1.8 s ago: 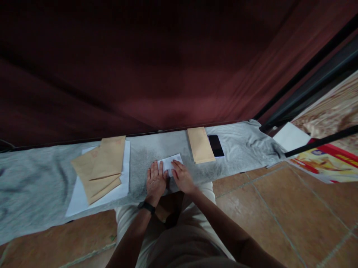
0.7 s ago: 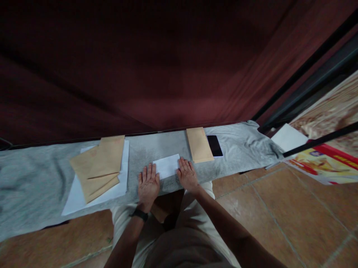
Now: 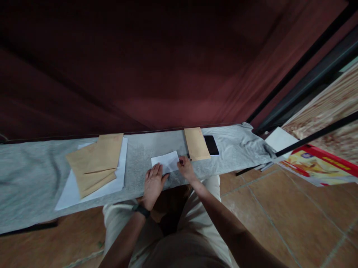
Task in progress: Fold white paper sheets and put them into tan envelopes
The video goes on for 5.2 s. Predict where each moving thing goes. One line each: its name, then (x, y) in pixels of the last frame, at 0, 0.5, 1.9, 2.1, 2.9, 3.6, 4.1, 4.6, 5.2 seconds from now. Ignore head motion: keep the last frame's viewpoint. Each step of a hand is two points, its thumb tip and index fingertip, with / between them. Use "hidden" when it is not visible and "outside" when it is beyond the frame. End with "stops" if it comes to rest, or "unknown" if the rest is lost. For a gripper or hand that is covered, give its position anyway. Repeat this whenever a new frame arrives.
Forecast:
left hand: (167, 174)/(162, 166) (162, 175)/(166, 170) (168, 168)/(167, 159) (165, 168)/(163, 158) (162, 169)/(159, 159) (162, 168)/(158, 159) (160, 170)/(159, 160) (162, 170)/(159, 160) (164, 171)/(161, 161)
right hand: (179, 164)/(177, 159) (180, 162)/(178, 159) (170, 161)/(167, 155) (166, 165)/(166, 158) (173, 168)/(175, 157) (173, 167)/(175, 157) (162, 169)/(161, 161) (173, 168)/(175, 158) (174, 169)/(177, 159)

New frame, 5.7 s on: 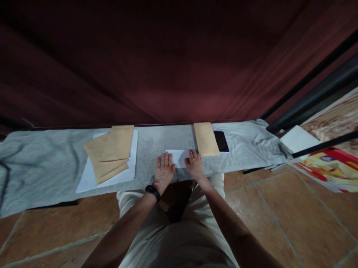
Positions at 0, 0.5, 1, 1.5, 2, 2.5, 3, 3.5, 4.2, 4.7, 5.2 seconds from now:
folded white paper sheet: (179, 159) (179, 159) (173, 154) (171, 156) stops
left hand: (173, 165)/(171, 155) (173, 165)/(171, 155) (163, 155)/(163, 151) (161, 161)/(156, 159) (163, 164)/(157, 156) (175, 162)/(172, 154) (168, 164)/(163, 154) (165, 164)/(162, 154) (170, 176)/(173, 165) (168, 184)/(166, 168) (165, 180)/(163, 166)
right hand: (187, 159)/(189, 151) (189, 155)/(188, 154) (185, 155)/(183, 154) (190, 156)/(185, 154) (173, 163)/(171, 155) (174, 165)/(171, 155) (175, 163)/(177, 153) (171, 159)/(170, 151) (175, 160)/(174, 151) (180, 162)/(180, 152) (182, 163)/(182, 153)

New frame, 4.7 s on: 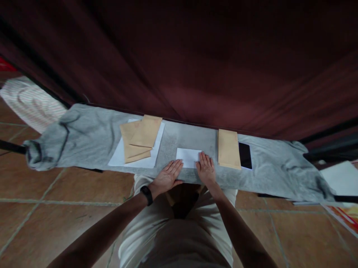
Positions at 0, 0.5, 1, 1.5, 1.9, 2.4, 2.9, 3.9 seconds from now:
tan envelope: (147, 131) (147, 131) (147, 131) (147, 131) (147, 131) (147, 131) (147, 128) (177, 151)
left hand: (182, 182)/(184, 165) (180, 177)/(182, 164) (190, 164)/(190, 153) (185, 163)/(186, 152) (180, 162)/(180, 152) (143, 139)/(134, 133) (143, 132)/(136, 134) (181, 165)/(175, 166)
right hand: (198, 164)/(200, 154) (200, 165)/(201, 156) (200, 165)/(201, 155) (188, 162)/(188, 154) (189, 163)/(189, 154) (189, 162)/(189, 154) (189, 162)/(189, 154) (192, 163)/(188, 160)

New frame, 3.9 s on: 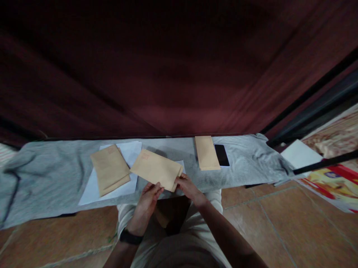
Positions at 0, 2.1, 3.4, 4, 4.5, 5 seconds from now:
tan envelope: (157, 169) (175, 195) (187, 201) (180, 193) (170, 188) (148, 178)
left hand: (161, 183)/(156, 184) (167, 205)/(179, 184) (171, 204)/(189, 190) (166, 199)/(182, 184) (156, 193)/(171, 178) (141, 189)/(140, 169)

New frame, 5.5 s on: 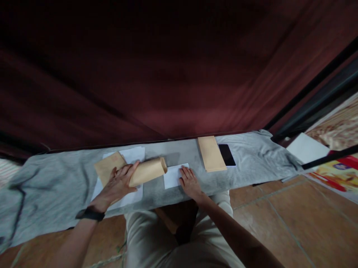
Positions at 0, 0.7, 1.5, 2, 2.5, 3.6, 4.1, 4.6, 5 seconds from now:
tan envelope: (141, 173) (139, 172) (139, 172) (139, 172) (141, 171) (174, 195) (178, 198) (171, 194) (153, 192)
left hand: (134, 185)/(137, 163) (162, 189)/(162, 173) (177, 191)/(172, 177) (172, 190)/(172, 176) (148, 183)/(148, 161) (173, 206)/(188, 186) (173, 207)/(186, 189) (160, 199)/(171, 181) (145, 201)/(142, 181)
right hand: (180, 179)/(180, 170) (173, 181)/(174, 170) (189, 177)/(190, 166) (184, 180)/(183, 170) (184, 180)/(183, 170) unknown

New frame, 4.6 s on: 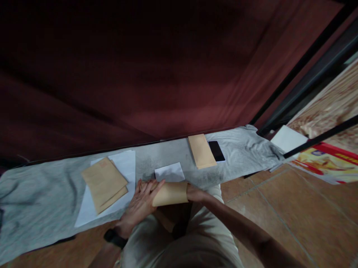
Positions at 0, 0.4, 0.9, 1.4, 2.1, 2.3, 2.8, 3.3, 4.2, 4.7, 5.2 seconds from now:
folded white paper sheet: (169, 173) (169, 173) (168, 174) (179, 170) (177, 179) (176, 179) (180, 175) (182, 175) (185, 171) hidden hidden
tan envelope: (163, 194) (144, 194) (138, 200) (141, 197) (145, 196) (149, 193) (161, 188) (163, 187) (167, 182) (167, 166) (169, 168)
left hand: (152, 200)/(163, 181) (138, 204)/(133, 185) (132, 212)/(123, 194) (135, 211)/(127, 191) (140, 207)/(133, 188) (145, 204)/(138, 185) (157, 197)/(153, 178) (160, 197)/(154, 178) (161, 192)/(158, 174) (165, 183)/(161, 179) (171, 181)/(167, 176)

